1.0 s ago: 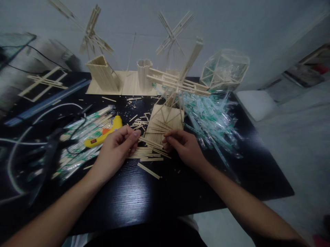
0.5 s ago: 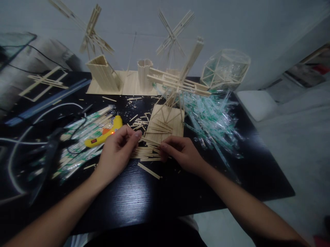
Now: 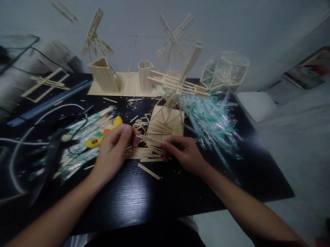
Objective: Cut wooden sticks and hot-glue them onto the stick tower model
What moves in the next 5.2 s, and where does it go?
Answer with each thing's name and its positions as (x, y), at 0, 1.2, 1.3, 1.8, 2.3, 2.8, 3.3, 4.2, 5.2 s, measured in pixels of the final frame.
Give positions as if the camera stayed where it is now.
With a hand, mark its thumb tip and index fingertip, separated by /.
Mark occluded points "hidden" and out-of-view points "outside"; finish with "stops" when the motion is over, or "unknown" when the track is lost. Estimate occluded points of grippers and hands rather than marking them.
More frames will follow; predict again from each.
small bunch of thin wooden sticks: (150, 141) (149, 144) (149, 144) (146, 147) (144, 149) (142, 146) (143, 147) (149, 145) (152, 151)
left hand: (133, 127)/(137, 136) (147, 143)/(146, 141) (147, 143)/(146, 141) (154, 150)/(152, 146) (157, 153)/(156, 152) (155, 150)/(153, 148) (154, 150)/(154, 148) (149, 147)/(148, 142) (148, 147)/(148, 145)
right hand: (162, 144)/(162, 151) (161, 147)/(162, 155) (161, 147)/(162, 156) (159, 151)/(159, 159) (159, 152)/(160, 159) (158, 149)/(158, 158) (161, 147)/(158, 152) (160, 150)/(161, 159) (164, 144)/(156, 150)

